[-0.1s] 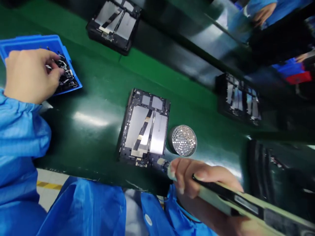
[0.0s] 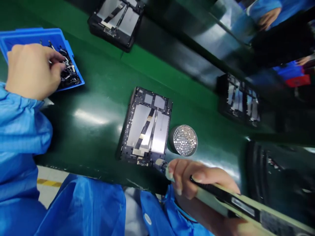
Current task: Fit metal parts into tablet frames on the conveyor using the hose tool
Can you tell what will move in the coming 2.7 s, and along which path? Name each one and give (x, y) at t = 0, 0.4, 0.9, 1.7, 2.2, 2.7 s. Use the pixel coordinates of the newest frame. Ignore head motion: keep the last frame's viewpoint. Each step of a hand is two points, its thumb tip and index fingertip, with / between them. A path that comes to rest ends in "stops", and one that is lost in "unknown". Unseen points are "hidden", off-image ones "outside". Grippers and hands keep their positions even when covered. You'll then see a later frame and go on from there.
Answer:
cream electric screwdriver with hose: (244, 210) (212, 196) (208, 196) (283, 160) (277, 154) (277, 164)
small metal part: hidden (66, 60) (101, 80) (157, 111) (149, 93) (141, 84)
left hand: (71, 65)/(65, 60) (65, 53)/(60, 49) unknown
right hand: outside/(194, 179) (208, 207)/(176, 173) (208, 213)/(174, 175) (262, 146)/(235, 135) (252, 139)/(229, 133) (284, 161)/(251, 137)

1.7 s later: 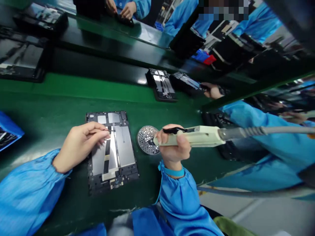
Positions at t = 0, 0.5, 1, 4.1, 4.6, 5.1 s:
cream electric screwdriver with hose: (194, 137) (190, 134) (190, 142) (240, 142) (200, 132) (191, 126)
black tablet frame: (162, 85) (162, 85) (162, 85) (126, 77) (120, 72) (110, 141)
small metal part: (108, 133) (97, 120) (92, 112) hidden hidden hidden
left hand: (110, 132)/(107, 133) (97, 117)/(96, 117) (89, 112)/(89, 114) (117, 80)/(108, 82) (106, 65)/(100, 62) (87, 144)/(72, 128)
right hand: (181, 132)/(167, 128) (174, 129)/(163, 129) (192, 139)/(173, 127) (217, 146)/(192, 138) (184, 126)/(172, 125) (176, 123)/(165, 123)

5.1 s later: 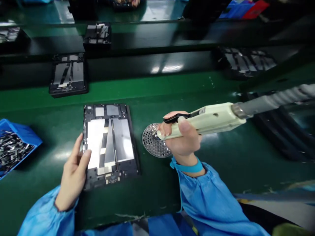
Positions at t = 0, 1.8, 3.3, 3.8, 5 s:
cream electric screwdriver with hose: (204, 121) outside (203, 123) (198, 122) (136, 137)
black tablet frame: (109, 144) (113, 151) stops
small metal part: hidden (35, 135) (114, 143) (108, 135) (94, 119)
left hand: (90, 148)/(79, 133) (21, 141)/(34, 138) (114, 144)/(116, 141) (107, 135)/(109, 135) (92, 119)/(92, 121)
right hand: (180, 120)/(169, 119) outside/(109, 206) (182, 116)/(169, 117) (177, 116)/(166, 117) (127, 120)/(115, 114)

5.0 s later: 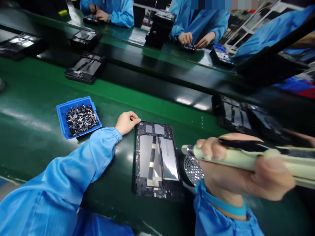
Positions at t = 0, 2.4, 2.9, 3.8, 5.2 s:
cream electric screwdriver with hose: (256, 163) hidden (302, 181) outside outside
black tablet frame: (157, 159) (185, 88) (213, 91) stops
left hand: (140, 120)/(139, 122) (149, 105)/(158, 98) (153, 114)/(149, 115) (186, 150)/(182, 149) (186, 173)/(186, 161)

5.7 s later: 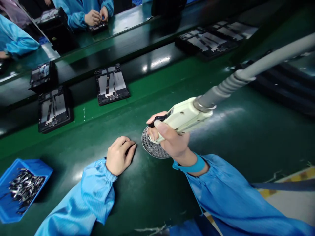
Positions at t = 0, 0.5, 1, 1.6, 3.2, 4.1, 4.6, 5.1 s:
cream electric screwdriver with hose: (181, 118) (177, 119) (177, 123) (202, 135) outside (182, 173) (204, 134) (188, 130)
black tablet frame: (112, 85) (112, 85) (112, 85) (97, 95) (124, 171) stops
small metal part: hidden hidden hidden hidden hidden hidden (88, 147) (100, 140)
left hand: (134, 145)/(136, 145) (136, 146)/(137, 146) (122, 131)/(124, 134) (91, 96)/(88, 99) (65, 162)/(57, 164) (43, 164)/(41, 162) (85, 154)/(83, 145) (99, 143)/(100, 142)
right hand: (155, 121)/(153, 120) (152, 121)/(149, 123) (154, 128)/(148, 126) (193, 126)/(176, 125) outside unknown

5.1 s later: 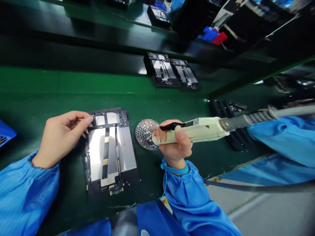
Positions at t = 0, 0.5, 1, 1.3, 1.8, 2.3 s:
cream electric screwdriver with hose: (194, 131) (186, 134) (192, 147) (190, 145) (175, 124) (89, 81)
small metal part: (93, 117) (86, 116) (84, 115) (87, 117) stops
left hand: (92, 120)/(91, 121) (86, 116)/(83, 114) (79, 113)/(84, 113) (84, 120)/(88, 117) (83, 116)/(85, 119) (84, 117)/(86, 119)
right hand: (177, 129)/(163, 126) (168, 133)/(157, 130) (192, 139)/(174, 132) (193, 142)/(172, 131) (156, 114)/(139, 113) (52, 76)/(63, 92)

